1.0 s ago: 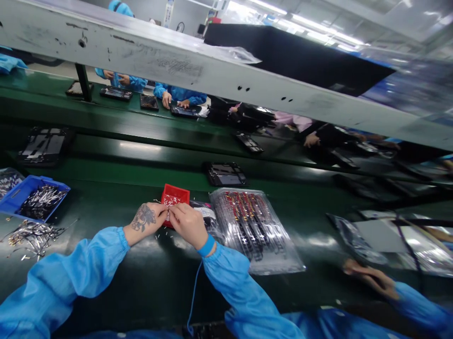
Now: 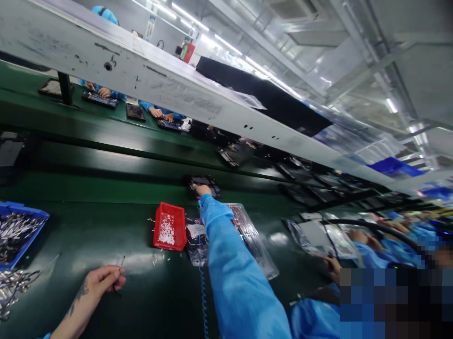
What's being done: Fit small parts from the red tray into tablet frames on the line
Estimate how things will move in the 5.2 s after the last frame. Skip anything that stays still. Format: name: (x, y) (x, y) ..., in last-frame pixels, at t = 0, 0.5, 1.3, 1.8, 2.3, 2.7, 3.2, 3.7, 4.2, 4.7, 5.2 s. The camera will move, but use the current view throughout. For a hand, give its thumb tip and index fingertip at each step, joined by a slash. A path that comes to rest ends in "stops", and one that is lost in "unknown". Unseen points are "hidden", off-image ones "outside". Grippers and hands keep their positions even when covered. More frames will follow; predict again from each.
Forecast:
black tablet frame with silver panels: hidden hidden (143, 212) (109, 293) stops
small thin black flex cable: (122, 264) (124, 268) (54, 284) (44, 300) (88, 278) (79, 301) (77, 293) (79, 292) (80, 287) (85, 281) (86, 281)
left hand: (123, 268)/(125, 273) (121, 271)/(126, 274) (53, 270)/(59, 263) (38, 285)/(46, 278) (88, 279)/(93, 270) (75, 303)/(73, 322) (61, 308)/(66, 299) (70, 305)/(69, 290) (71, 308)/(80, 305) (71, 308)/(88, 290) (70, 309)/(89, 292)

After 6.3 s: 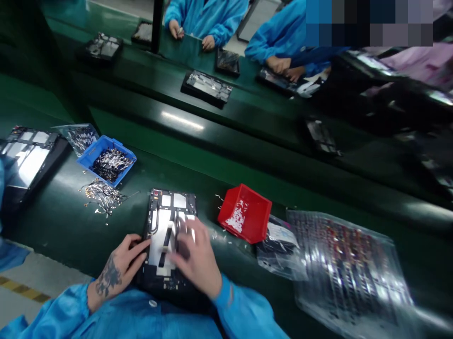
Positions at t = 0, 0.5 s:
black tablet frame with silver panels: (168, 240) (181, 179)
left hand: (142, 253)/(151, 239) (114, 217)/(121, 211)
right hand: (167, 249)/(173, 236) (178, 211)/(178, 198)

